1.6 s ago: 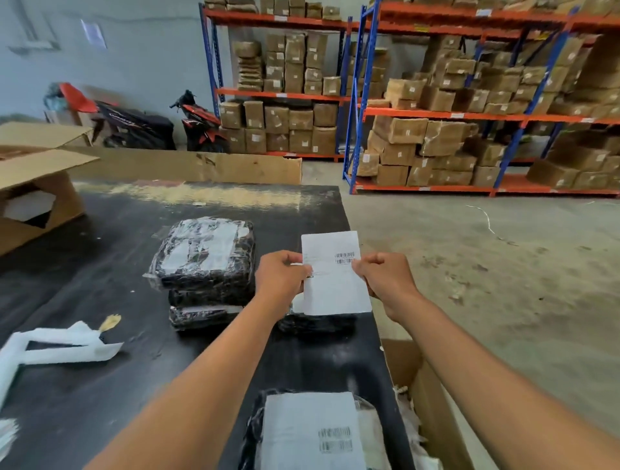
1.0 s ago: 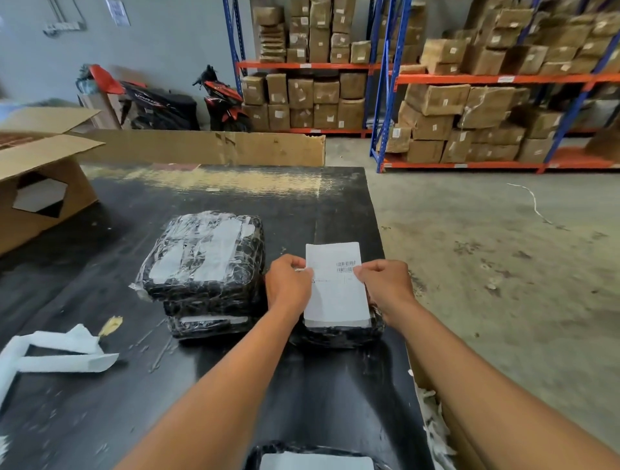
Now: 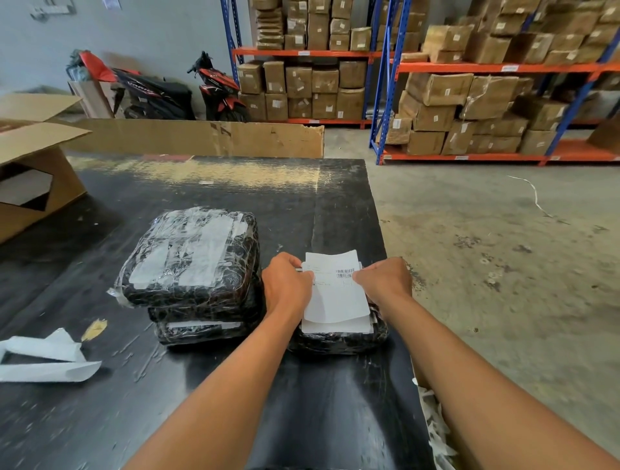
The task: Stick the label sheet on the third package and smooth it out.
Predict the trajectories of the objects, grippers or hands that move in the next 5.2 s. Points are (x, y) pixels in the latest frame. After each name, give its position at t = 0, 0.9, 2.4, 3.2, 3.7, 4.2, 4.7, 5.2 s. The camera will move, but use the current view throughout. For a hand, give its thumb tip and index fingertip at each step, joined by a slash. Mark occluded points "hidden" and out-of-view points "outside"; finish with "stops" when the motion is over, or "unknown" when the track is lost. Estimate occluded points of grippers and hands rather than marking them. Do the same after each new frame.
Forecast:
white barcode shipping label: (334, 287) (334, 288) (336, 289) (334, 292) (332, 295) (332, 300) stops
left hand: (309, 268)/(302, 262) (311, 276)/(292, 261) (298, 268)/(304, 260) (305, 310)/(306, 291) (303, 309)/(309, 297) (304, 317)/(310, 304) (308, 323)/(303, 299) (319, 325)/(295, 312)
right hand: (362, 280)/(361, 280) (353, 276)/(363, 275) (361, 277)/(357, 280) (361, 306)/(361, 276) (361, 313)/(357, 309) (365, 318)/(351, 293) (361, 319)/(351, 296) (363, 320)/(360, 298)

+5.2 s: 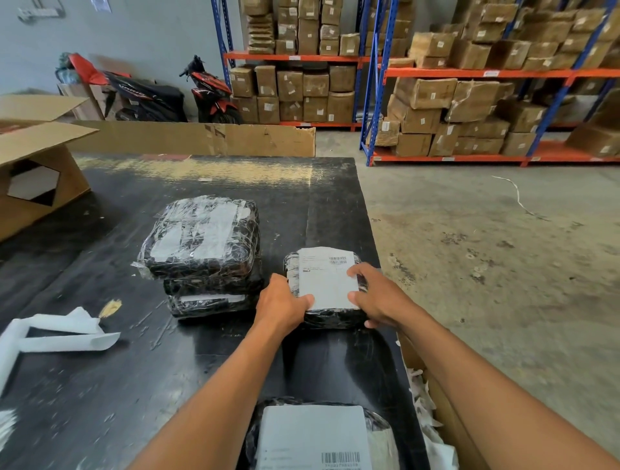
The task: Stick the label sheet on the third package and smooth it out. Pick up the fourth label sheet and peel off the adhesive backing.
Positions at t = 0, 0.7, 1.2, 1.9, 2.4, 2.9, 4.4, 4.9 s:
white barcode shipping label: (327, 278) (327, 278) (333, 276) (337, 259) (343, 245) (321, 451) outside outside
black plastic-wrapped package: (325, 291) (325, 291) (325, 291) (334, 268) (342, 264) outside outside outside
left hand: (315, 298)/(293, 288) (312, 297)/(309, 297) (300, 270)/(297, 253) (301, 244)/(296, 248) (293, 220)/(283, 231) (241, 386)/(245, 413) outside outside
right hand: (353, 292)/(350, 274) (342, 285)/(364, 282) (362, 262)/(367, 264) (369, 244)/(377, 256) (387, 224)/(384, 240) (400, 401)/(401, 400) outside outside

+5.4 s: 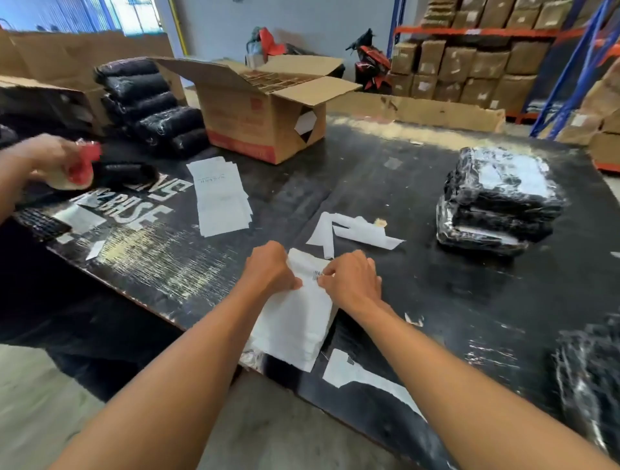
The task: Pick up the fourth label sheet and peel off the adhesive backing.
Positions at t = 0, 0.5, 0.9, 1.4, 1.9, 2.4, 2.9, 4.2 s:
white barcode shipping label: (295, 305) (357, 253) (475, 263) (539, 264) (524, 252) (498, 272) (469, 291) (485, 266)
left hand: (301, 283)/(285, 272) (329, 213)/(329, 220) (420, 264)/(422, 272) (471, 279)/(480, 283) (469, 262)/(479, 267) (487, 260)/(490, 268) (483, 271)/(496, 277) (470, 259)/(473, 261)
right hand: (321, 275)/(324, 273) (346, 260)/(354, 258) (462, 270)/(464, 258) (525, 275)/(530, 269) (510, 261)/(512, 257) (508, 262)/(514, 287) (497, 265)/(490, 263) (526, 275)/(512, 277)

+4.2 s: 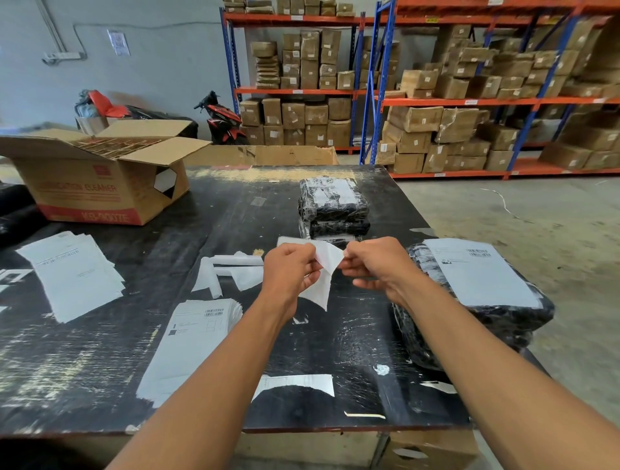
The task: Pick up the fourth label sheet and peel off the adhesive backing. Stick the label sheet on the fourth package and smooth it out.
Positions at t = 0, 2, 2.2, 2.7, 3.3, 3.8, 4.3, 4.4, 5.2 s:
white barcode shipping label: (327, 258) (356, 229) (352, 230) (310, 234) (292, 232) (312, 227) (321, 226) (325, 221) (332, 172)
white label backing sheet: (308, 279) (249, 253) (238, 266) (237, 263) (211, 257) stops
left hand: (312, 255)/(312, 255) (220, 269)/(215, 271) (214, 284)/(220, 278) (209, 258)/(209, 261) (207, 248)/(189, 255) (299, 192)/(296, 222) (307, 218)/(303, 200) (309, 214)/(305, 194) (317, 168)/(317, 154)
right hand: (346, 254)/(339, 259) (408, 225)/(390, 222) (403, 224)/(383, 221) (351, 230)/(338, 226) (329, 225)/(323, 223) (329, 200)/(329, 214) (344, 236)/(332, 242) (357, 210)/(347, 218) (348, 158)/(347, 155)

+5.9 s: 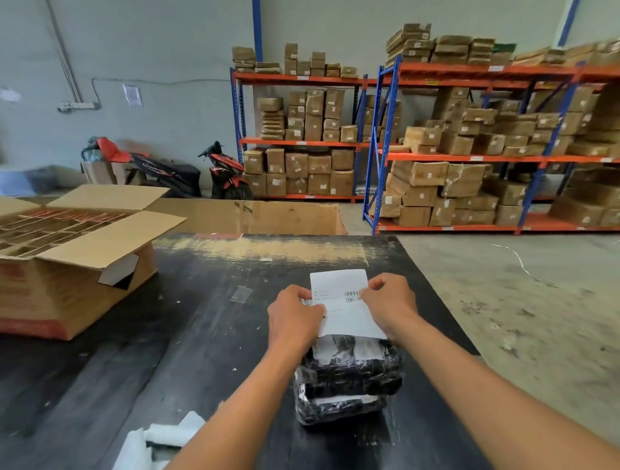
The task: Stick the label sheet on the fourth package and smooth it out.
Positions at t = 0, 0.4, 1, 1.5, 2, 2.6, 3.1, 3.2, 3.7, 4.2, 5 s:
white barcode shipping label: (344, 303) (344, 306) (343, 311) (343, 310) (344, 310) (342, 309) (344, 316) stops
left hand: (318, 303)/(313, 294) (316, 305)/(315, 288) (317, 307)/(316, 287) (320, 308)/(322, 302) (320, 310)/(321, 298) (320, 313)/(312, 304) (319, 328)/(314, 321) (319, 331)/(317, 327) (323, 328)/(321, 289) (322, 334)/(319, 302) (323, 337)/(308, 297)
right hand: (369, 291)/(369, 295) (367, 300)/(371, 300) (361, 295)/(370, 301) (362, 298)/(363, 304) (366, 296)/(360, 298) (354, 301)/(357, 300) (365, 317)/(365, 308) (367, 321)/(366, 308) (371, 321)/(342, 281) (368, 332)/(340, 291) (373, 333)/(360, 285)

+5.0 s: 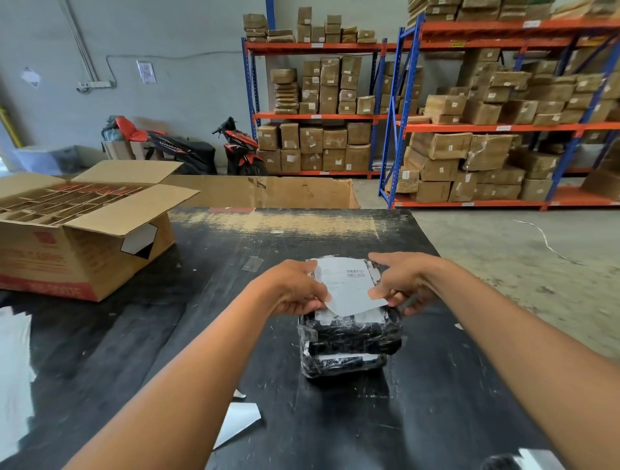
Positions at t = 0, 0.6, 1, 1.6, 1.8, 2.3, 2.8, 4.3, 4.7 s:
white barcode shipping label: (348, 285) (342, 287) (345, 288) (347, 296) (347, 296) (348, 297) (345, 294) outside outside
black plastic-wrapped package: (350, 314) (350, 314) (350, 314) (350, 314) (350, 314) (350, 314) (346, 306) outside outside
left hand: (325, 299)/(313, 263) (316, 298)/(328, 300) (317, 295)/(317, 300) (339, 310)/(308, 306) (343, 329)/(313, 314) (319, 336)/(313, 311) (320, 275)/(311, 290) outside outside
right hand: (375, 296)/(365, 253) (385, 297)/(344, 269) unknown

